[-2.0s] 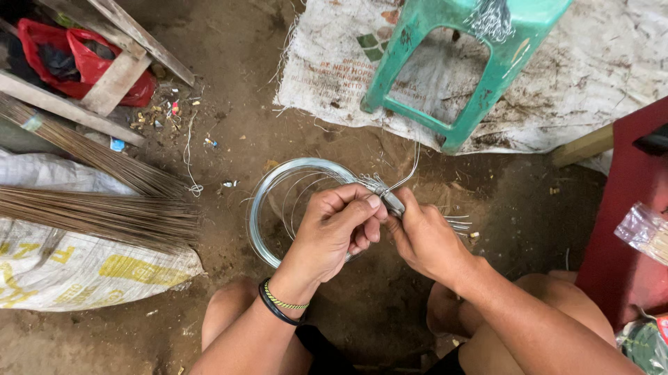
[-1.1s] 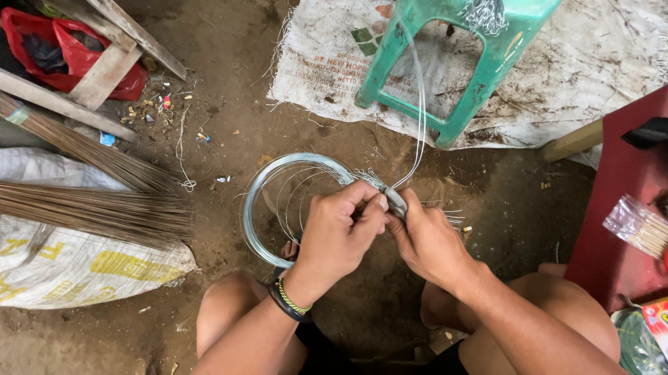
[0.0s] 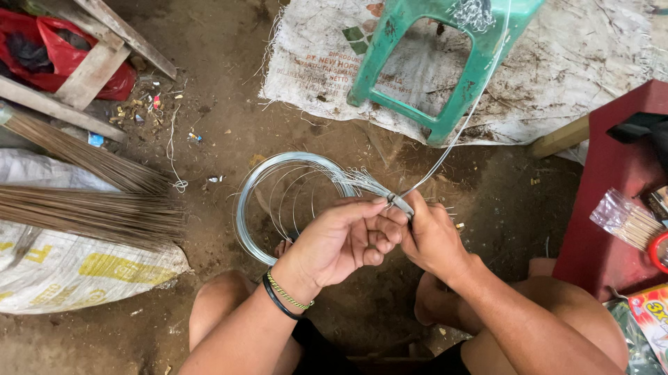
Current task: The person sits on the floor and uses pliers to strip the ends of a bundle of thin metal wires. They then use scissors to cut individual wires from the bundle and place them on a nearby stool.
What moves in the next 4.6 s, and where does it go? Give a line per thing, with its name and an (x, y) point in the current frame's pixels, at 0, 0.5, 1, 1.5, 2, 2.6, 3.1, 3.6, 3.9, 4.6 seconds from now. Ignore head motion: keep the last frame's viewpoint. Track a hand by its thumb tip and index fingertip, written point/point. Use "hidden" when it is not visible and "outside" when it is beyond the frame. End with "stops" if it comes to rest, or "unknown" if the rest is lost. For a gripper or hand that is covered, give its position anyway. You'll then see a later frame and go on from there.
thin folded wire with twisted loop: (464, 123) (435, 162) (502, 164) (485, 165) (468, 170) (420, 173) (404, 178) (410, 177) (407, 174) (396, 168)
left hand: (376, 202)/(394, 218) (384, 216)/(388, 228) (386, 221)/(389, 233) (387, 219)/(387, 231) (386, 217)/(374, 223) (379, 213)/(387, 222) (381, 214)/(388, 226) (383, 215)/(391, 229) (384, 215)/(389, 228) (383, 213)/(387, 225)
right hand: (397, 219)/(399, 197) (391, 226)/(401, 216) (398, 228)/(407, 216) (391, 232)/(398, 218) (395, 226)/(409, 215) (395, 223)/(403, 210) (393, 227)/(406, 215) (395, 227)/(409, 215) (394, 223)/(405, 211) (392, 221)/(399, 206)

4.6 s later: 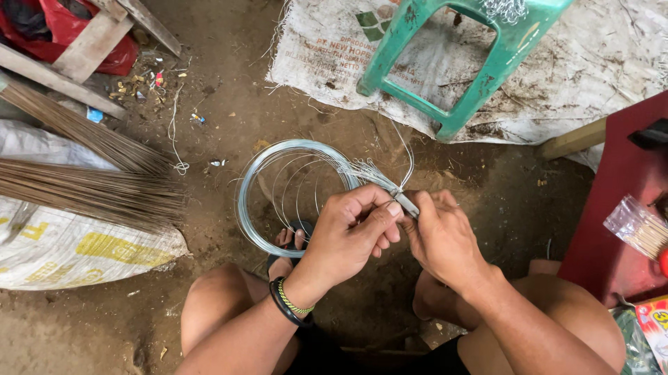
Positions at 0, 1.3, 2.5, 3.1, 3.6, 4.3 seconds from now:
metal pliers: (408, 206) (399, 205) (396, 199) (397, 201) (395, 212) (465, 240)
thin folded wire with twisted loop: (411, 161) (412, 125) (490, 159) (431, 165) (470, 177) (484, 187)
left hand: (397, 208)/(400, 220) (383, 213)/(376, 206) (383, 195)/(377, 200) (387, 207)/(379, 202) (373, 185)/(370, 185) (390, 202)/(395, 191)
right hand: (402, 216)/(411, 201) (389, 219)/(400, 201) (389, 214)/(397, 195) (390, 214)/(394, 199) (385, 229)/(388, 214) (464, 251)/(464, 227)

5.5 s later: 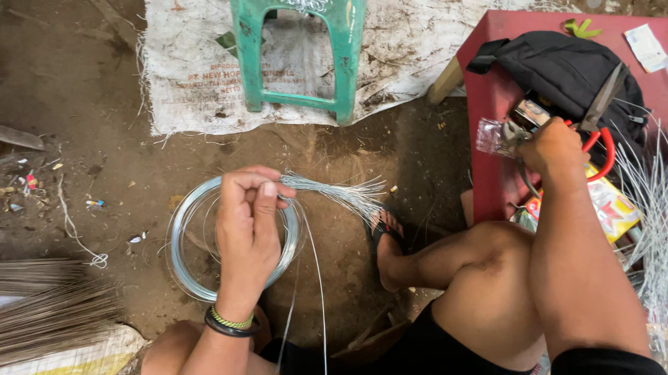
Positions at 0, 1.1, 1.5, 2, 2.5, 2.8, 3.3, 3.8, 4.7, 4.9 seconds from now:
metal pliers: (522, 144) (515, 161) stops
thin folded wire with twisted loop: (313, 250) (336, 276) (328, 282) (360, 200) (343, 186) (316, 194) (294, 196) (269, 157) (287, 220) (295, 230)
left hand: (270, 184)/(270, 184) (344, 210)/(340, 188) (355, 217)/(352, 217) (349, 213)/(352, 205) (302, 210)/(317, 192) (274, 216)/(289, 192) (264, 214)/(283, 194) (329, 221)/(325, 213) (262, 178)/(271, 176) (269, 188)/(273, 184)
right hand: (512, 151)/(547, 132) (339, 221)/(338, 215) (354, 207)/(353, 199) (403, 158)/(404, 159) (404, 158)/(403, 150) (373, 196)/(372, 190) (359, 195)/(363, 193) (356, 188)/(361, 186) (335, 283)/(338, 274) (351, 301)/(349, 291)

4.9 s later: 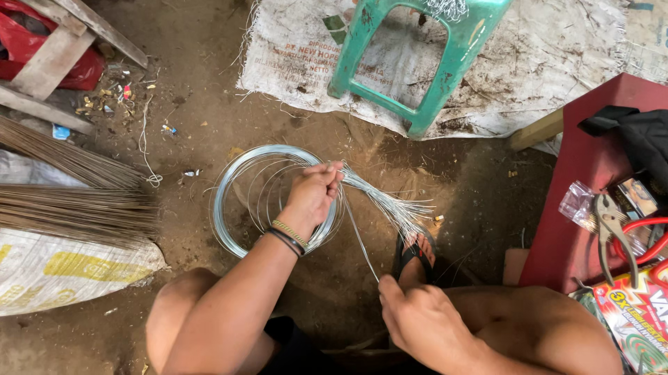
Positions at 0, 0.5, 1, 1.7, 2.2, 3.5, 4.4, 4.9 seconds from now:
thin folded wire with twisted loop: (350, 217) (349, 237) (342, 241) (353, 158) (381, 187) (379, 198) (338, 189) (332, 211)
red-handled scissors: (644, 239) (644, 239) (644, 239) outside outside (427, 251) (547, 188) (665, 222)
left hand: (333, 169)/(339, 166) (334, 181)/(338, 178) (355, 197)/(361, 198) (348, 175)/(360, 173) (380, 197)/(387, 195) (387, 227)/(384, 210) (334, 168)/(337, 142) (325, 153)/(328, 129)
right hand: (388, 304)/(389, 294) (376, 334)/(382, 322) (580, 202)/(579, 203) (643, 223)/outside outside (399, 264)/(410, 246) (529, 203)/(546, 191) (659, 214)/outside

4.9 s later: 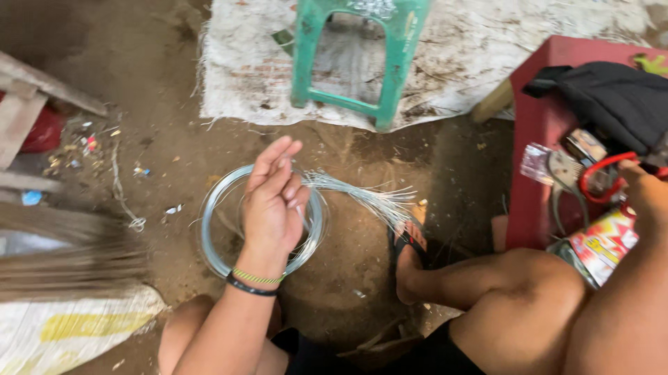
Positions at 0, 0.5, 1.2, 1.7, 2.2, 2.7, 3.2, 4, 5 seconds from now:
thin folded wire with twisted loop: (302, 217) (309, 224) (306, 229) (338, 177) (380, 185) (336, 197) (306, 171) (288, 180) (292, 181)
red-handled scissors: (621, 174) (613, 179) (592, 192) stops
left hand: (285, 163)/(284, 141) (262, 147)/(263, 128) (257, 155)/(256, 136) (247, 149)/(247, 131) (290, 170)/(277, 146) (332, 179)/(333, 184) (283, 131)/(293, 138) (251, 123)/(262, 125) (266, 129)/(277, 132)

